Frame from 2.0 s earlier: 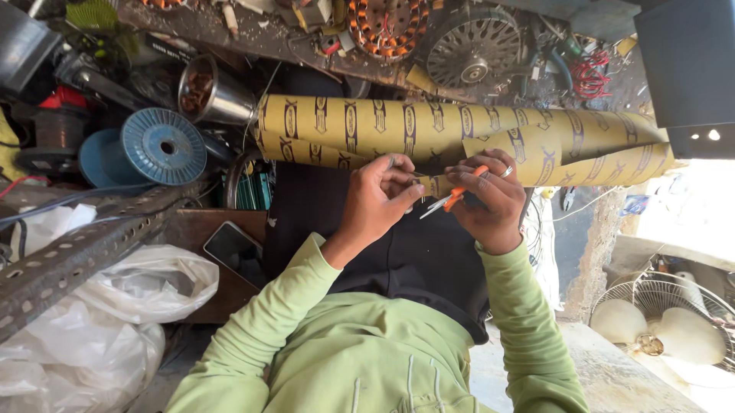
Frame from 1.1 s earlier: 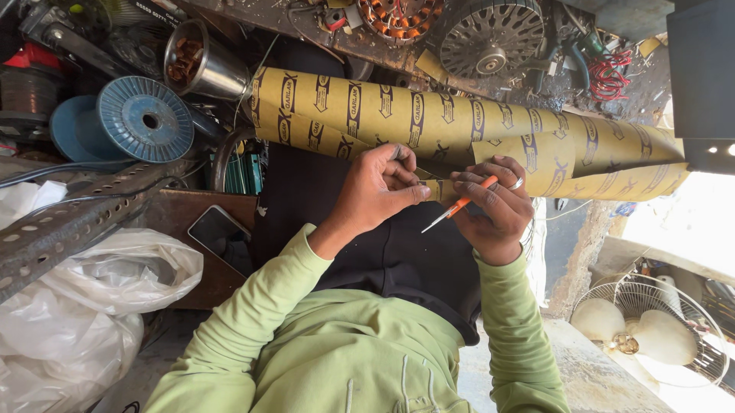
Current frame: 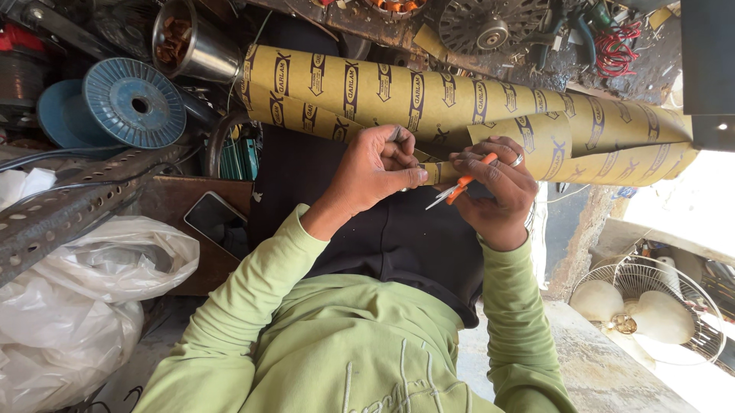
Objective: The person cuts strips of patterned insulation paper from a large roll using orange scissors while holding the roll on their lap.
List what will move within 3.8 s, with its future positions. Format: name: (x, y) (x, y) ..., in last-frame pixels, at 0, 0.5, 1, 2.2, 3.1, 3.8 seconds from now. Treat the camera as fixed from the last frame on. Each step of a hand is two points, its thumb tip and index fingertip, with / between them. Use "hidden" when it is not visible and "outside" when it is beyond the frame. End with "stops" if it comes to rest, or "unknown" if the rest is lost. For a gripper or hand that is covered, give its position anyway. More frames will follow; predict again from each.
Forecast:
orange-handled scissors: (457, 188) (457, 186) (454, 186) (423, 205) stops
left hand: (425, 175)/(408, 158) (425, 172)/(407, 156) (422, 171)/(406, 156) (410, 157)/(391, 141) stops
right hand: (453, 178)/(461, 162) (453, 176)/(459, 161) (451, 177)/(458, 159) (422, 228)/(403, 211) stops

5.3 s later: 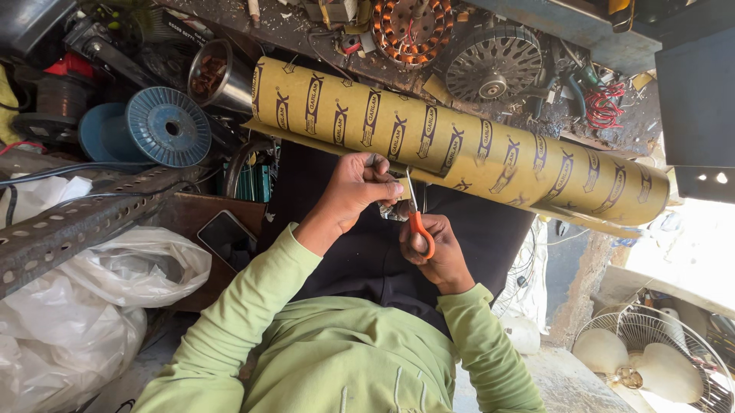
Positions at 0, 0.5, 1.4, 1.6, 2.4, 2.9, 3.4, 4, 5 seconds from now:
roll of yellow patterned insulation paper: (459, 147) (480, 136) (475, 138) (464, 148) (457, 151) (455, 152) (467, 149) (479, 145) (488, 148)
orange-handled scissors: (416, 218) (467, 169) (460, 162) (458, 186) (458, 203) (455, 197) (461, 242) (428, 222) (436, 217)
small yellow paper piece: (401, 187) (371, 56) hidden hidden hidden hidden hidden hidden hidden
left hand: (398, 187)/(382, 175) (370, 58)/(370, 47) (419, 158)/(416, 141) (429, 175)/(422, 156) (432, 190)/(416, 169) (429, 185)/(409, 163) (429, 175)/(407, 150) stops
right hand: (421, 239)/(404, 237) (470, 180)/(486, 150) (466, 171)/(472, 144) (459, 191)/(466, 169) (458, 202)/(464, 181) (457, 198)/(462, 176) (451, 270)/(435, 242) (424, 242)/(407, 227) (434, 238)/(414, 222)

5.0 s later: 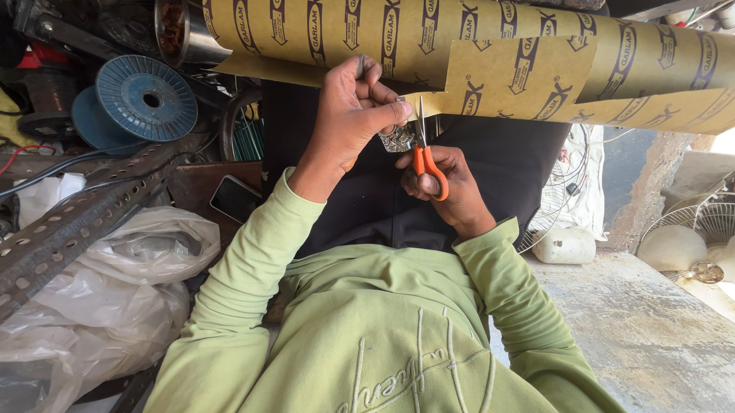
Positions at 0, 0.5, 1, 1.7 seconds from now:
roll of yellow patterned insulation paper: (471, 60) (471, 59) (474, 73) (503, 43)
orange-handled scissors: (424, 156) (422, 155) (418, 155) (500, 68)
left hand: (407, 104)/(373, 84) (403, 105)/(370, 87) (398, 112)/(367, 93) outside
right hand: (423, 181)/(402, 167) (423, 182)/(404, 171) (415, 180)/(405, 175) (481, 75)/(515, 42)

